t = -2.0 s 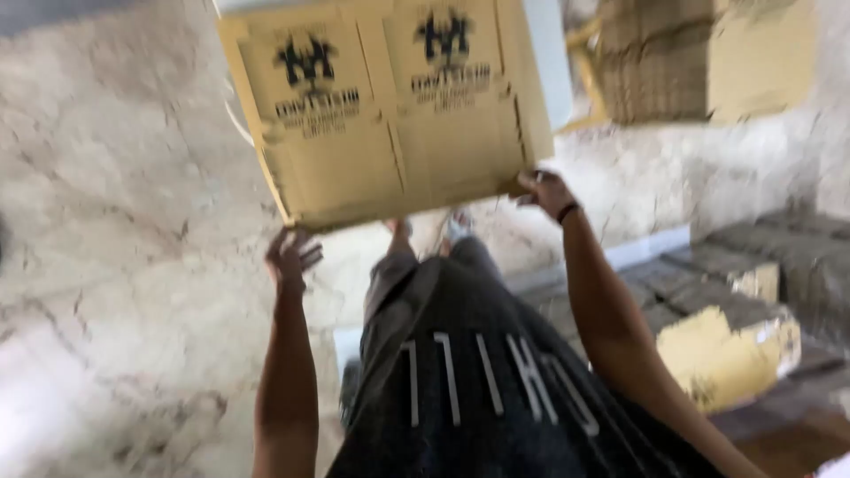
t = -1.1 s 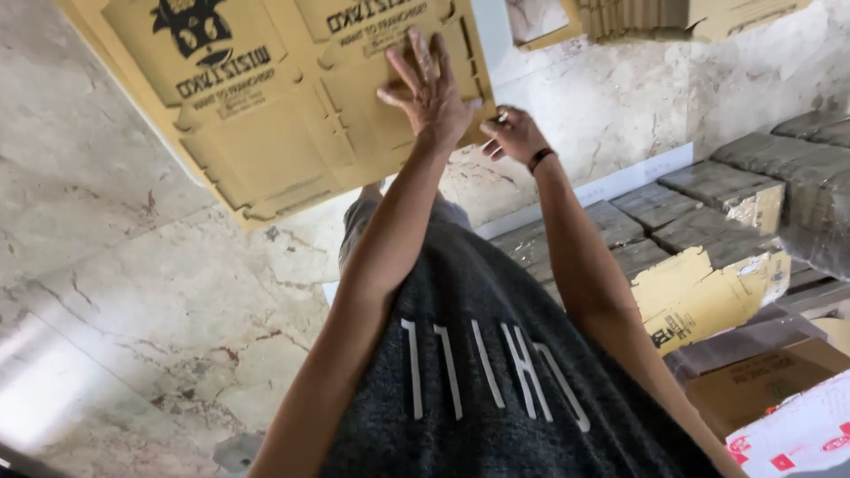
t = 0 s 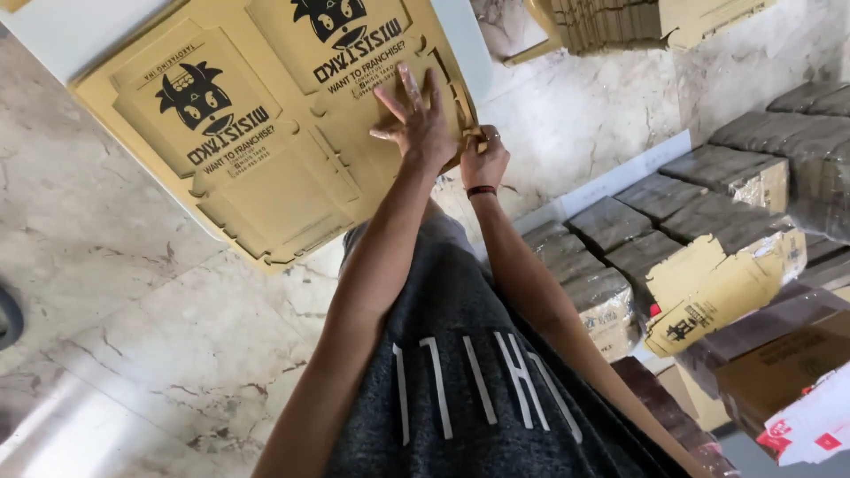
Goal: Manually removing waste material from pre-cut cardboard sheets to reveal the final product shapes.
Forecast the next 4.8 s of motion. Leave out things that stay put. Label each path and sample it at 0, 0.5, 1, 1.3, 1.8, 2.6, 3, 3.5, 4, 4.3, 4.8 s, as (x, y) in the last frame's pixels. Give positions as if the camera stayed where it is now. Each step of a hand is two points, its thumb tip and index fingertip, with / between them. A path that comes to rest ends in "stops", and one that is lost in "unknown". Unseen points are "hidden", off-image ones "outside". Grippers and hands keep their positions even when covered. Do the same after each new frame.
die-cut cardboard sheet with waste frame: (286, 106) (298, 105) (298, 107) (296, 105) (302, 101) (301, 112) (304, 125) (313, 131) (306, 124) stops
printed cardboard box blanks: (365, 77) (381, 75) (377, 73) (380, 71) (386, 66) (376, 83) (379, 98) (388, 113) (380, 108) stops
left hand: (443, 142)/(428, 68) (475, 141)/(434, 75) (422, 141)/(433, 67) (426, 132)/(431, 69) (425, 147)/(441, 75) (383, 187)/(428, 163) (358, 164)/(423, 165) (363, 161)/(422, 140) (358, 150)/(416, 131) stops
right hand: (479, 139)/(472, 134) (471, 138)/(480, 164) (467, 142)/(491, 162) (470, 135)/(468, 161) (467, 159)/(477, 184) (410, 187)/(410, 199) (400, 187)/(399, 210) (372, 210)/(365, 227) (378, 191)/(376, 210) (379, 190)/(382, 210) (380, 190)/(373, 211)

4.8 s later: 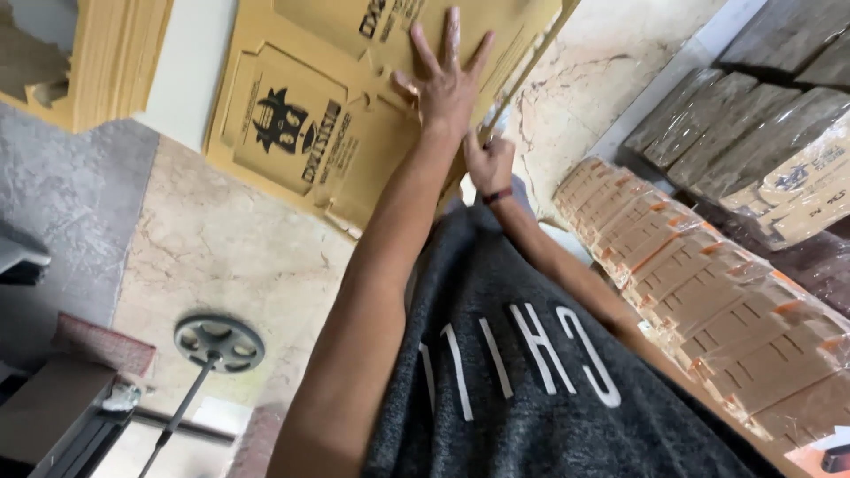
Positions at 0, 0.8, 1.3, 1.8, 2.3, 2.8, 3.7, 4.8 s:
die-cut cardboard sheet with waste frame: (376, 86) (381, 63) (396, 56) (390, 49) (391, 55) (367, 60) (349, 71) (353, 70)
printed cardboard box blanks: (438, 29) outside outside outside outside outside outside hidden
left hand: (441, 94)/(489, 32) (494, 68)/(486, 46) (550, 63)/(541, 73) (482, 68)/(491, 87) (505, 74)/(504, 92) (503, 100)/(490, 109) (502, 116)/(488, 114) (550, 24)/outside
right hand: (472, 126)/(473, 150) outside outside (589, 9)/outside outside (525, 14)/(532, 24) outside unknown

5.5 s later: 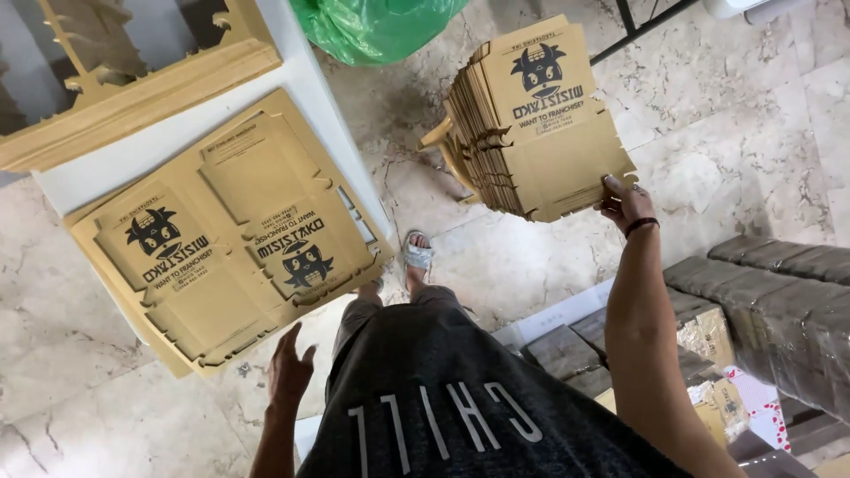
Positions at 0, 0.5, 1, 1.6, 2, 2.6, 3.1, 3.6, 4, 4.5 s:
die-cut cardboard sheet with waste frame: (232, 232) (232, 232) (259, 233) (235, 250) (243, 236) (227, 238) (237, 239) (238, 245) (223, 246) (223, 252)
printed cardboard box blanks: (555, 122) (510, 164) stops
left hand: (312, 346)/(299, 321) (279, 376)/(261, 381) (215, 367)/(224, 359) (184, 375)/(191, 373) (189, 370)/(203, 366) (184, 374)/(192, 374) (171, 377)/(187, 374) (154, 378)/(161, 376) (166, 373)/(169, 366) (177, 373)/(183, 366)
right hand: (605, 177)/(606, 188) (627, 177)/(653, 195) (324, 320)/(341, 324) (290, 310)/(301, 325) (394, 249)/(410, 239) (335, 255)/(357, 241) (359, 249)/(379, 237) (365, 241)/(377, 235) (308, 260)/(325, 271) (355, 271)/(359, 284)

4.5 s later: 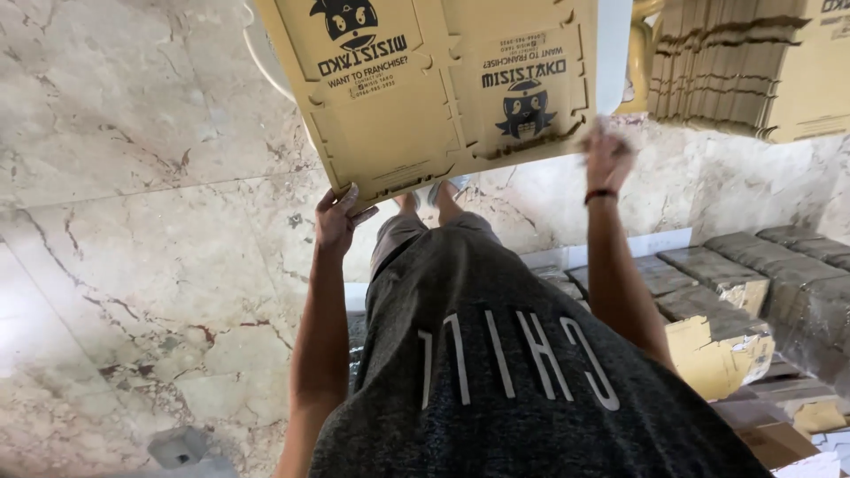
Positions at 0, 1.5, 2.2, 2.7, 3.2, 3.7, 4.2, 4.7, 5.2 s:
die-cut cardboard sheet with waste frame: (438, 56) (439, 80) (435, 65) (434, 63) (440, 48) (439, 46) (446, 52) (435, 54) (448, 44)
left hand: (356, 186)/(353, 181) (447, 156)/(437, 93) (427, 144)/(435, 91) (429, 147)/(431, 136) (386, 207)/(388, 185) (387, 172)/(378, 123) (323, 106)/(324, 81) (317, 99)/(312, 78) (308, 71)/(301, 27)
right hand: (597, 124)/(585, 141) (450, 142)/(440, 165) (452, 141)/(445, 168) (458, 144)/(453, 164) (459, 136)/(453, 146) (469, 128)/(457, 136) (475, 119)/(458, 151) (470, 132)/(464, 135) (464, 134)/(454, 151)

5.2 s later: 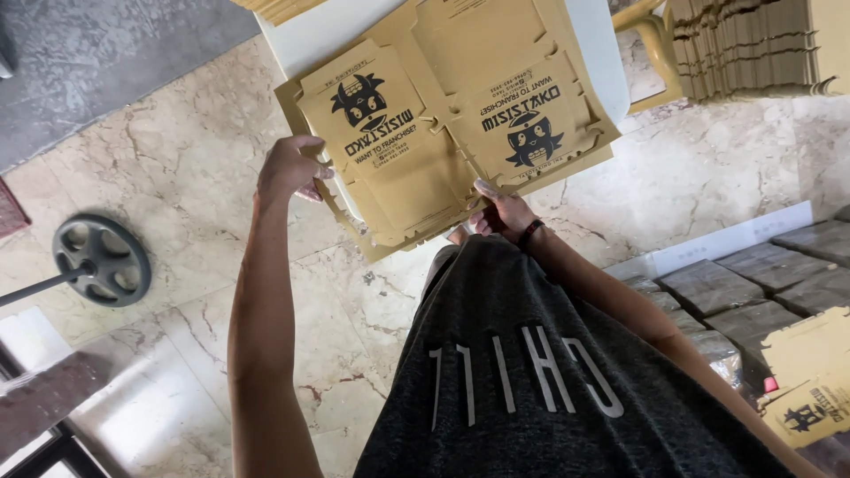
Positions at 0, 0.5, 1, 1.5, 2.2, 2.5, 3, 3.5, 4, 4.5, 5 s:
die-cut cardboard sheet with waste frame: (445, 113) (439, 113) (440, 119) (434, 122) (449, 122) (441, 120) (451, 129) (450, 132) (443, 131) (449, 129) (452, 128)
left hand: (329, 174)/(320, 143) (313, 156)/(323, 126) (326, 160)/(337, 129) (320, 165)/(318, 135) (331, 174)/(327, 142) (339, 176)/(333, 142) (319, 175)/(321, 133) (336, 184)/(343, 151) (343, 178)/(342, 155) (346, 177)/(344, 155) (341, 183)/(342, 148)
right hand: (472, 184)/(470, 199) (467, 182)/(465, 209) (484, 204)/(482, 239) (606, 139)/(606, 138) (582, 113)/(608, 92) (560, 91)/(573, 49) (605, 101)/(611, 62) (589, 126)/(602, 105) (605, 155)/(620, 159) (605, 166)/(615, 161) (630, 146)/(648, 141)

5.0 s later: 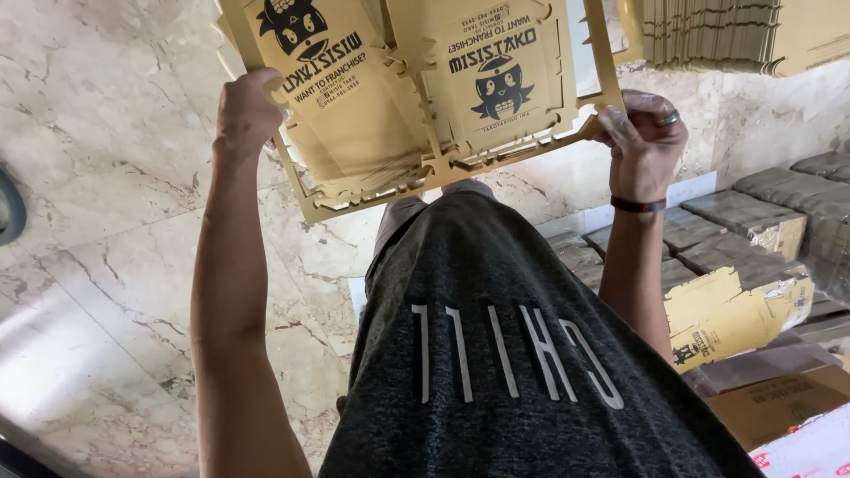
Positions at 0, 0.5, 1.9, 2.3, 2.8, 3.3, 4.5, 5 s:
left hand: (273, 118)/(274, 73) (288, 118)/(281, 78) (292, 122)/(288, 84) (287, 124)/(287, 82) (282, 121)/(290, 79) (283, 118)/(283, 78) (289, 111)/(307, 77) (293, 106)/(312, 77)
right hand: (605, 110)/(625, 106) (562, 73)/(586, 61) (583, 43)/(552, 22) (584, 67)/(561, 35) (604, 47)/(584, 19) (659, 44)/(631, 7) (583, 70)/(564, 25) (588, 63)/(569, 21)

